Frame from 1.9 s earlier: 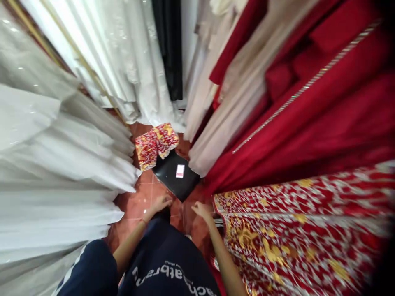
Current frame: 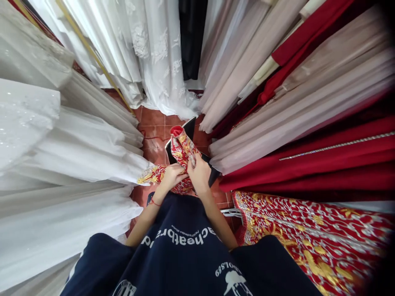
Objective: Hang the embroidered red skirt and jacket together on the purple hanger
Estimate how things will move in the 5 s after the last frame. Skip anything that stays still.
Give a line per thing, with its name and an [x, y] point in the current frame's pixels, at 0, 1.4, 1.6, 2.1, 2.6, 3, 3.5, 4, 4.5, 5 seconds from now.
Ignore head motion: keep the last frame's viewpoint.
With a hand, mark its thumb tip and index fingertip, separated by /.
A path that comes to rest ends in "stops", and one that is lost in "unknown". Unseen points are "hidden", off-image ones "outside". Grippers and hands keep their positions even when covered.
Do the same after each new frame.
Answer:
embroidered red skirt: [305, 234] [305, 234] [305, 234] [305, 234] outside outside hidden hidden hidden hidden
red and gold embroidered jacket: [178, 164] [293, 199] [297, 197] [338, 180] [345, 179] [345, 165] outside outside outside outside
left hand: [189, 171]/[179, 176] outside outside unknown
right hand: [189, 159]/[191, 158] outside outside unknown

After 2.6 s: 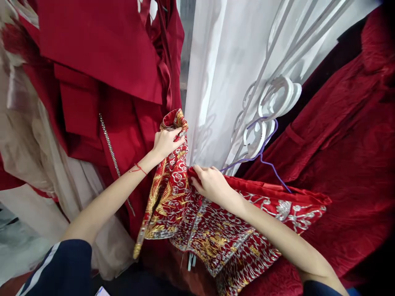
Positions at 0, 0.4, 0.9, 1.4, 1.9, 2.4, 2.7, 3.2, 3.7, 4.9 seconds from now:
embroidered red skirt: [238, 226] [256, 235] [250, 238] [235, 229] [240, 230] stops
red and gold embroidered jacket: [167, 185] [169, 181] [198, 153] [214, 152] [234, 161] [235, 161] [205, 157] [181, 168] [190, 164] [250, 169]
purple hanger: [261, 153] [268, 156] [271, 152] [254, 158] [261, 156] stops
left hand: [182, 136]/[180, 129] [186, 136]/[182, 128] [206, 137]/[197, 127] [221, 158]/[215, 146] [233, 173]/[230, 165] [233, 167]/[235, 164] [195, 151]/[191, 138] [174, 140]/[172, 137] [190, 152]/[180, 148] [208, 166]/[203, 164]
right hand: [195, 177]/[194, 176] [202, 198]/[201, 198] [243, 179]/[236, 177] [258, 167]/[251, 177] [247, 174]/[245, 181] [240, 170]/[245, 176] [241, 170]/[251, 173] [249, 167]/[249, 170] [258, 162]/[265, 165] [249, 161]/[267, 157]

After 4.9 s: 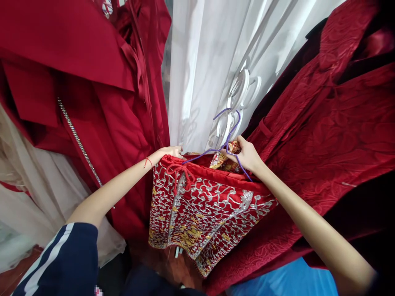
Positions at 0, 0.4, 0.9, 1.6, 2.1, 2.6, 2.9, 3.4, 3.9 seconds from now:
red and gold embroidered jacket: [222, 159] [199, 152] [199, 155] [189, 153] [181, 154] [192, 164] [188, 165] [182, 163] [162, 170]
left hand: [187, 157]/[183, 156] [180, 127]/[178, 128] [168, 141]/[162, 139] [148, 136]/[154, 137] [141, 139]/[153, 144] [147, 193]/[167, 168] [155, 193]/[166, 180] [137, 190]/[137, 181] [99, 184]/[102, 181]
right hand: [218, 150]/[236, 147] [224, 153]/[237, 147] [235, 158]/[241, 149] [239, 159]/[244, 152] [238, 157]/[241, 151] [240, 148]/[241, 147] [240, 151]/[241, 152] stops

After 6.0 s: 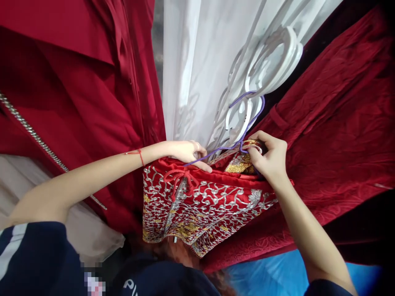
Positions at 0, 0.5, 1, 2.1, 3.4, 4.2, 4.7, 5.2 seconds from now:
red and gold embroidered jacket: [235, 160] [235, 159] [213, 155] [199, 158] [164, 188] [182, 194] [173, 202] [172, 201]
left hand: [209, 170]/[205, 164] [205, 165]/[202, 163] [178, 140]/[181, 141] [145, 162]/[146, 156] [165, 154]/[138, 156] [197, 183]/[177, 171] [187, 182]/[172, 167] [190, 183]/[174, 171]
right hand: [249, 148]/[247, 149] [249, 150]/[249, 148] [254, 150]/[254, 148] [253, 152]/[251, 151] [252, 152]/[253, 154] [251, 144]/[242, 145] [241, 153]/[237, 155] [233, 161]/[235, 162]

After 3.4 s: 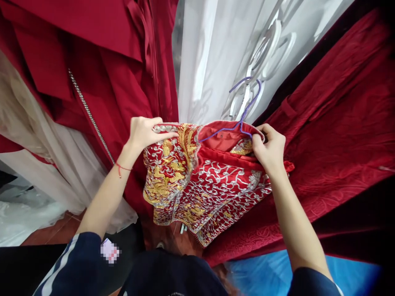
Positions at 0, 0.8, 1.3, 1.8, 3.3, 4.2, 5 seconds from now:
embroidered red skirt: [216, 191] [216, 191] [216, 191] [216, 191] [216, 191] [219, 204] [227, 224]
red and gold embroidered jacket: [173, 160] [188, 170] [180, 176] [179, 176] [184, 169] [186, 166] [293, 199]
left hand: [176, 132]/[155, 133] [200, 160]/[185, 151] [192, 158]/[181, 146] [195, 159]/[183, 150] [192, 151]/[183, 145] [257, 174]/[264, 163] [260, 189]/[251, 166]
right hand: [254, 137]/[254, 138] [255, 131]/[247, 132] [246, 140]/[243, 144] [238, 149]/[240, 150] [305, 170]/[296, 164] [306, 178]/[294, 177] [348, 218]/[329, 210]

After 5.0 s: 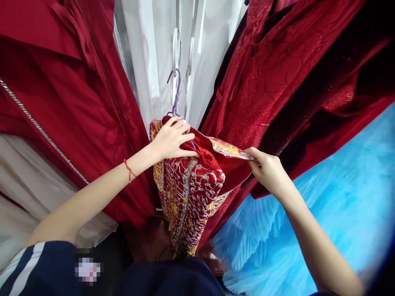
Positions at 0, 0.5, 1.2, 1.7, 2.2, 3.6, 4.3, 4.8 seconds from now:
embroidered red skirt: [190, 196] [183, 202] [179, 204] [188, 200] [190, 196] [166, 211] stops
red and gold embroidered jacket: [219, 156] [223, 165] [229, 171] [236, 172] [233, 170] [181, 160] [184, 161] [180, 159]
purple hanger: [175, 109] [173, 108] [175, 107] [176, 106] [179, 100] [180, 94] [180, 95] [181, 90]
left hand: [197, 154]/[192, 140] [197, 152]/[193, 140] [201, 152]/[195, 138] [213, 143]/[202, 131] [209, 139]/[188, 110] [189, 121]/[190, 114] [199, 131]/[191, 113] [201, 127]/[191, 109]
right hand: [248, 160]/[240, 158] [253, 170]/[248, 158] [258, 156]/[257, 157] [264, 147]/[282, 170] [257, 157]/[264, 177] [168, 177]/[165, 169] [224, 195]/[224, 201] unknown

